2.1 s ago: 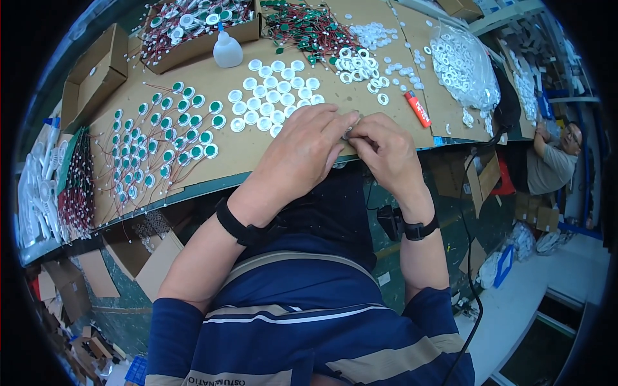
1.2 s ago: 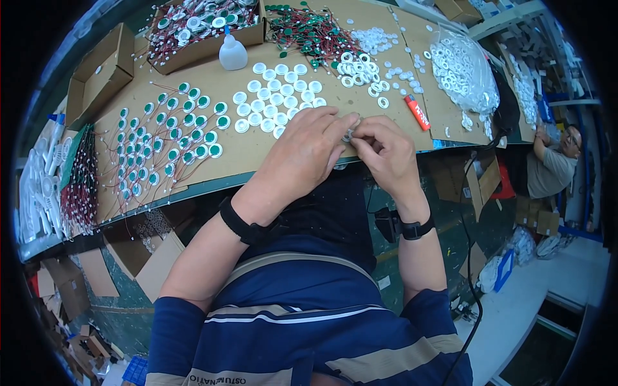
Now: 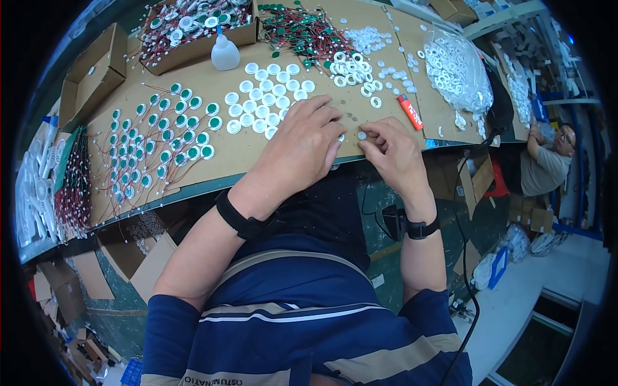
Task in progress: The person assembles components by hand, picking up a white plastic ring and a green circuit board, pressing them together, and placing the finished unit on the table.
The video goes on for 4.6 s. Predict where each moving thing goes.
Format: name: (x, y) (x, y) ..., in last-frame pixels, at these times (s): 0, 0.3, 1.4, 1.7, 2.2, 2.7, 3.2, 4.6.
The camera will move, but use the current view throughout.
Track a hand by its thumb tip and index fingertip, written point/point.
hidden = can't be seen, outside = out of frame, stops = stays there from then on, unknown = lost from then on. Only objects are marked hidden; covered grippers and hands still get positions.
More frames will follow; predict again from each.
white plastic ring: (339, 137) (340, 137) hidden hidden (321, 135) hidden hidden hidden
left hand: (334, 142)/(340, 129) (333, 140)/(346, 122) (333, 138)/(355, 109) (319, 142)/(340, 114) (316, 139)/(337, 118) (316, 135)/(329, 127) (304, 127)/(316, 118) (336, 144)/(347, 133)
right hand: (366, 141)/(363, 127) (367, 140)/(363, 129) (347, 139)/(341, 125) (329, 141)/(322, 131) (346, 132)/(346, 123) (416, 108)/(423, 90) (385, 114)/(387, 104) (393, 122)/(394, 112)

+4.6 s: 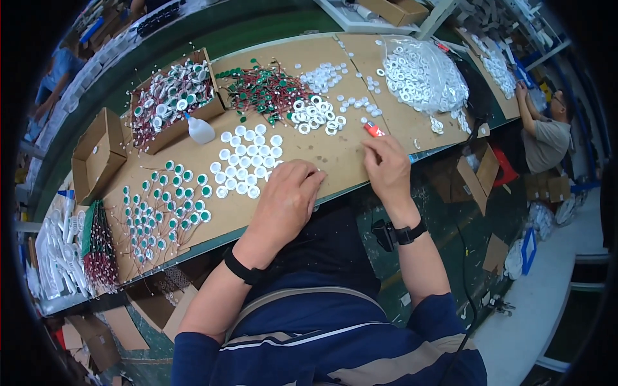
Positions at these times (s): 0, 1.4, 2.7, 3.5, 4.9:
white plastic ring: (331, 129) (331, 129) (331, 129) (333, 129) (330, 160)
left hand: (315, 187)/(322, 175) (309, 184)/(321, 160) (307, 183)/(321, 151) (298, 174)/(303, 160) (316, 187)/(320, 171)
right hand: (368, 150)/(365, 141) (347, 169)/(341, 157) (325, 181)/(316, 172) (340, 135)/(337, 123) (359, 134)/(359, 128)

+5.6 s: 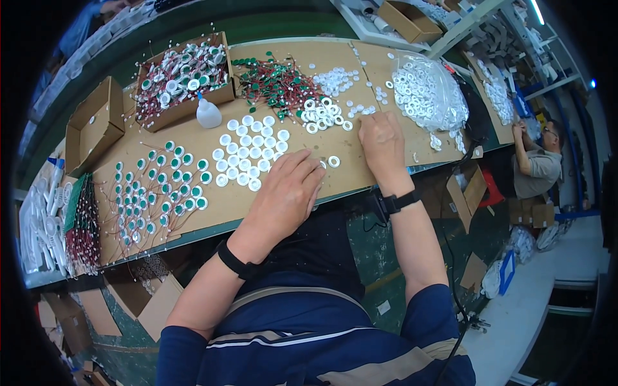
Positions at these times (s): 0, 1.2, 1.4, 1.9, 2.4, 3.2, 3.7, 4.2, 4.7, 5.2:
white plastic ring: (334, 161) (321, 169) (321, 171) hidden hidden (329, 168) hidden hidden hidden hidden
left hand: (314, 188)/(322, 171) (309, 182)/(320, 153) (311, 182)/(321, 152) (312, 180)/(324, 152) (310, 181)/(328, 153) (304, 180)/(319, 156) (330, 196)/(339, 176) (335, 188)/(336, 178) (335, 186)/(332, 176) (337, 186)/(333, 172)
right hand: (362, 125)/(362, 123) (332, 170)/(330, 159) (325, 171)/(324, 160) (324, 178)/(321, 169) (325, 181)/(321, 172) (377, 133)/(375, 124) (358, 115)/(350, 105) (370, 126)/(365, 119) (368, 143)/(365, 135) (369, 154)/(362, 144)

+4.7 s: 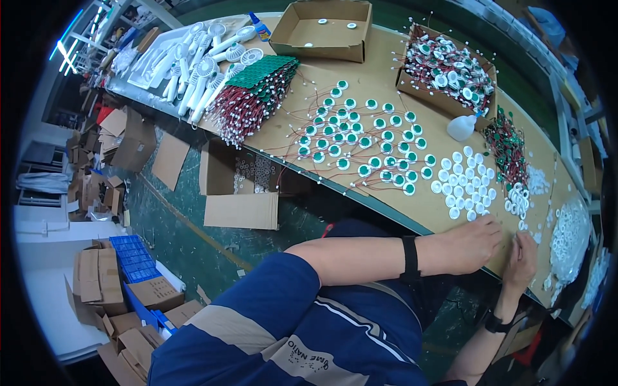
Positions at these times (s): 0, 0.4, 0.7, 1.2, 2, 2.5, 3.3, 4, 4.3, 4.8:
right hand: (517, 242)/(520, 234) (512, 251)/(514, 240) (517, 260)/(520, 250) (512, 270)/(514, 262) (508, 268)/(512, 258) (498, 266)/(504, 255) (495, 262)/(500, 254) (491, 260)/(497, 251) stops

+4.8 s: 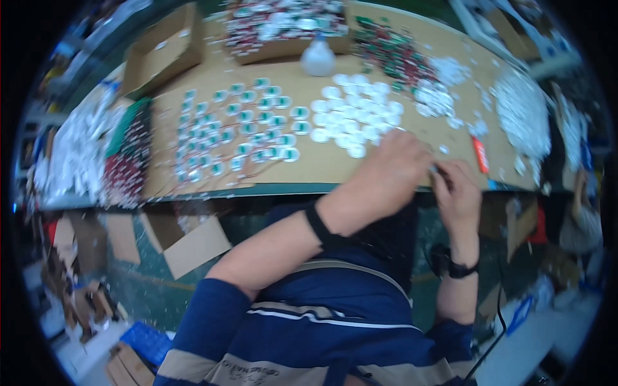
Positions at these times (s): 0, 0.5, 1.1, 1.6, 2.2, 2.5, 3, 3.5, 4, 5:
small translucent white cap: (434, 169) (422, 165) (422, 166) (422, 167) (418, 160) (412, 160) (412, 160) hidden hidden hidden
left hand: (413, 173)/(427, 161) (398, 164)/(425, 148) (401, 162)/(425, 147) (399, 161)/(423, 145) (399, 159)/(423, 144) (400, 160)/(422, 143) (402, 161)/(421, 144) (402, 160)/(420, 144) (401, 165)/(427, 147) (405, 167)/(422, 148)
right hand: (433, 172)/(434, 161) (425, 171)/(426, 158) (424, 172)/(426, 160) (424, 174)/(425, 159) (420, 166)/(422, 154) (411, 163)/(416, 154) (412, 164)/(415, 155) (415, 166)/(414, 156) (442, 159)/(443, 148) (440, 132)/(443, 122)

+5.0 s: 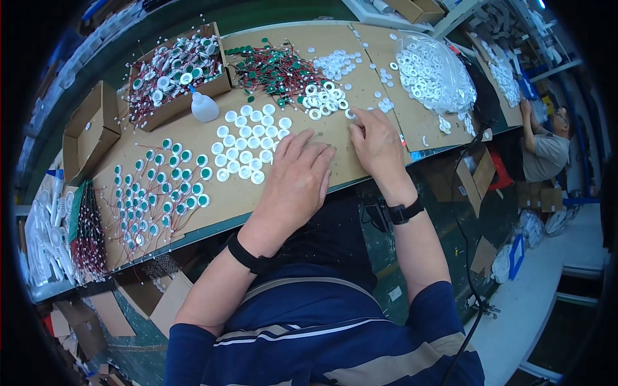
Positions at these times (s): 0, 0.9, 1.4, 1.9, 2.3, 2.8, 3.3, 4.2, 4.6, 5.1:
white plastic ring: (351, 114) (337, 140) (326, 154) (316, 167) (314, 166) (311, 169) (308, 168) (301, 167) stops
small translucent white cap: hidden hidden hidden (339, 166) (332, 163) (318, 166) stops
left hand: (323, 173)/(332, 149) (324, 162)/(333, 135) (326, 165)/(329, 158) (312, 170)/(315, 154) (309, 171)/(322, 143) (310, 171)/(327, 133) (309, 169)/(323, 137) (308, 170)/(319, 135) unknown
right hand: (353, 126)/(354, 116) (345, 161)/(343, 153) (349, 164)/(348, 155) (344, 170)/(342, 156) (338, 167)/(334, 156) (325, 168)/(318, 157) stops

